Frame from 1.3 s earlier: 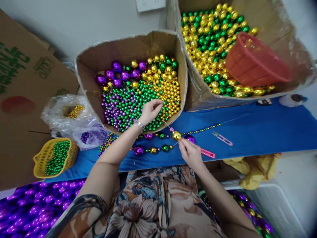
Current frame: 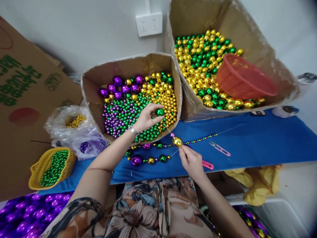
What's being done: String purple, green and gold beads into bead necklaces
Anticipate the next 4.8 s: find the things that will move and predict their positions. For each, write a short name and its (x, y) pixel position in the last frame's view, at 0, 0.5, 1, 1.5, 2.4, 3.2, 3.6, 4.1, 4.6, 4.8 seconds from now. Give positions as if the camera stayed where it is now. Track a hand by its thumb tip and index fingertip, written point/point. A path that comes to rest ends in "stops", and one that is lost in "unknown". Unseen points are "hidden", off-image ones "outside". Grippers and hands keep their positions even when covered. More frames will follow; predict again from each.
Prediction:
long beading needle: (172, 134) (169, 137) (169, 142) (166, 147) (175, 144) (175, 143) (174, 143) (174, 145) (176, 151) (181, 160)
medium gold bead: (177, 141) (175, 144) (175, 146) (169, 149) (180, 152) (181, 151) (180, 151) (181, 152) (181, 155) hidden
small light purple bead: (172, 135) (169, 138) (168, 141) (163, 144) (176, 146) (177, 144) (176, 145) (176, 146) (177, 150) hidden
medium green bead: (160, 112) (156, 130) (155, 137) (156, 140) (172, 140) (172, 139) (171, 139) (170, 141) (172, 145) (179, 159)
left hand: (163, 117)/(163, 107) (157, 136)/(159, 125) (156, 144)/(162, 133) (158, 144)/(158, 135) (169, 123)/(169, 127) (161, 126)/(163, 124) (160, 128)/(162, 126) (161, 129)/(162, 127) (168, 143)/(167, 137) (174, 160)/(174, 156)
right hand: (181, 150)/(178, 148) (179, 152)/(177, 150) (180, 153)/(178, 150) (177, 156)/(173, 153) (183, 156)/(182, 147) (184, 156)/(185, 146) (184, 157)/(183, 148) (184, 157)/(184, 148) (184, 159)/(183, 150) (183, 164)/(181, 154)

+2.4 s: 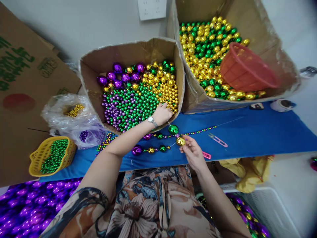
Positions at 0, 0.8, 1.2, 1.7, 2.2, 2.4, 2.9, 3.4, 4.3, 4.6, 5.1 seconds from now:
long beading needle: (176, 134) (176, 132) (175, 133) (175, 134) (177, 140) (181, 149) hidden hidden (215, 133) (217, 139) (259, 149)
large purple bead: (184, 144) (184, 144) (184, 144) (184, 144) (184, 144) (184, 144) (184, 144) (184, 144) (184, 144) (184, 144) (177, 146)
medium green bead: (173, 130) (174, 129) (172, 130) (171, 132) (172, 137) (176, 150) hidden hidden hidden hidden (183, 162)
small gold bead: hidden (163, 116) (162, 117) (162, 118) hidden hidden hidden hidden hidden hidden (195, 161)
left hand: (170, 114)/(170, 118) (163, 115)/(165, 113) (163, 117)/(164, 115) (163, 117)/(164, 116) (170, 131)/(169, 126) (175, 148)/(175, 144) (183, 162)/(188, 161) (185, 165)/(190, 165) (190, 167)/(193, 160) (189, 164)/(192, 162) (191, 167)/(190, 153)
right hand: (183, 145)/(183, 136) (185, 144)/(185, 136) (184, 145)/(184, 137) (185, 146)/(185, 138) (184, 147)/(184, 140) (182, 153)/(181, 144) (183, 160)/(178, 153) (179, 163)/(179, 163) (193, 158)/(190, 153) (197, 160)/(193, 155) (243, 157)/(241, 153)

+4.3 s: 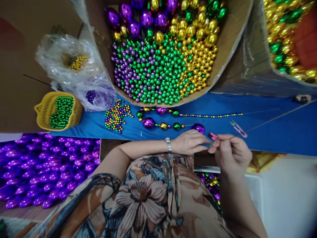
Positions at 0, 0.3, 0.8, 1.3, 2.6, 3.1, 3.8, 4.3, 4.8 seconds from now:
long beading needle: (272, 119) (279, 127) outside outside outside outside (226, 101) (185, 100) (182, 107)
large purple bead: (198, 129) (198, 129) (197, 126) (198, 134) hidden hidden (151, 122) stops
medium gold bead: hidden hidden hidden (206, 131) (162, 127) stops
medium green bead: hidden hidden (208, 145) (220, 133) (176, 125) stops
small gold bead: hidden hidden (216, 146) (228, 135) (183, 125) stops
large purple bead: hidden hidden hidden hidden hidden (129, 0) (134, 23) (174, 63) (169, 80)
left hand: (209, 150)/(212, 144) (208, 147)/(209, 145) (208, 150)/(210, 137) (200, 140)/(204, 126) (154, 131)/(161, 129) (157, 130)/(167, 123) (146, 34)/(136, 21) (165, 58)/(172, 56) (156, 70)/(177, 81)
right hand: (222, 142)/(218, 137) (230, 146)/(226, 140) outside/(315, 151) outside outside (308, 116)/(311, 107) (216, 127)/(216, 119) (194, 124)/(190, 117) (191, 126)/(187, 119)

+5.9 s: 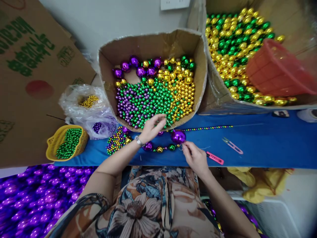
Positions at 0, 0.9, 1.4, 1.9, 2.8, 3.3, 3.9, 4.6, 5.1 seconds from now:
long beading needle: (172, 128) (179, 127) (179, 128) (186, 140) (186, 129) (182, 126) (177, 128) (176, 129) (177, 134)
large purple bead: (179, 137) (184, 135) (184, 136) (186, 141) (189, 147) stops
small green bead: hidden (171, 115) (172, 116) (182, 138) hidden hidden hidden hidden hidden
medium gold bead: hidden hidden hidden hidden hidden (166, 103) (165, 113) (164, 114) (168, 125)
left hand: (165, 122)/(167, 116) (173, 113)/(174, 112) (173, 115)/(175, 114) (184, 135)/(185, 135) (166, 85)/(165, 82) (166, 100)/(167, 97) (165, 113)/(167, 108) (165, 114)/(167, 108) (172, 129)/(170, 115)
right hand: (184, 146)/(182, 145) (189, 146)/(186, 144) (189, 146)/(187, 145) (191, 146)/(189, 142) (191, 142)/(187, 139) (189, 141)/(185, 137) (187, 143)/(183, 139) (188, 144)/(183, 140) (185, 145)/(181, 141)

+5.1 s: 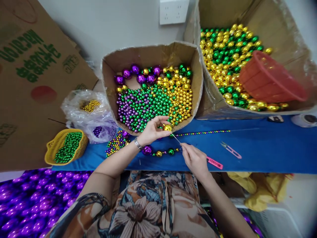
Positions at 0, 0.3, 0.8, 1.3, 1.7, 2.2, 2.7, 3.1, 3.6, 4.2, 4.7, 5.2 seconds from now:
long beading needle: (176, 138) (176, 133) (170, 134) (170, 134) (173, 133) (186, 131) (190, 129) (187, 129) (187, 124) (183, 127) (184, 133) (195, 133)
medium gold bead: (167, 129) (180, 140) (175, 141) (177, 141) (179, 140) (193, 136) (201, 134) (196, 134) (197, 133) (192, 135) (191, 138) (200, 139)
small light purple bead: hidden hidden (152, 116) (159, 121) (166, 123) (186, 130) (191, 130) (187, 129) (188, 127) (184, 130) (183, 132) (195, 133)
medium green bead: hidden hidden hidden hidden hidden hidden hidden hidden (180, 104) (175, 114) (180, 123) (194, 127)
left hand: (171, 133)/(169, 119) (145, 116)/(145, 113) (151, 115)/(152, 113) (159, 120)/(160, 118) (167, 124)/(164, 118) (183, 84)/(184, 81) (184, 77)/(186, 74) (179, 80)/(181, 75) (179, 100)/(182, 99) (175, 108)/(178, 110) (182, 123)/(182, 120) (186, 114)/(187, 113)
right hand: (184, 149)/(180, 145) (185, 149)/(182, 145) (182, 149)/(179, 147) (182, 150)/(178, 147) (184, 148)/(181, 145) (194, 146)/(191, 143) (198, 145)/(195, 142) (195, 144)/(192, 141) (196, 143)/(192, 140) (194, 145)/(190, 143) (193, 146)/(189, 143) (197, 147)/(194, 146)

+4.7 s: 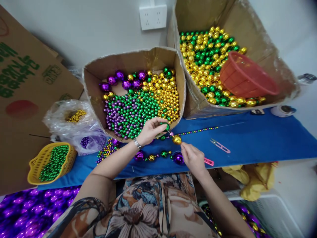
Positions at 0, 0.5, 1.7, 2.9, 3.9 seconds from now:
long beading needle: (173, 136) (183, 134) (176, 134) (190, 132) (236, 135)
medium gold bead: (177, 140) (185, 140) (181, 141) (180, 148) (176, 147)
small light purple bead: (172, 134) (183, 134) (176, 134) hidden (183, 150)
medium green bead: (166, 127) (181, 128) (172, 129) (186, 143) (191, 152)
small gold bead: hidden hidden (168, 120) hidden (201, 153)
left hand: (168, 126)/(168, 123) (173, 117)/(174, 115) (168, 120)/(167, 118) (189, 131)/(188, 130) (169, 150)/(168, 149)
right hand: (182, 147)/(179, 145) (186, 147)/(184, 147) (185, 148)/(182, 146) (192, 142)/(188, 133) (221, 156)/(212, 151)

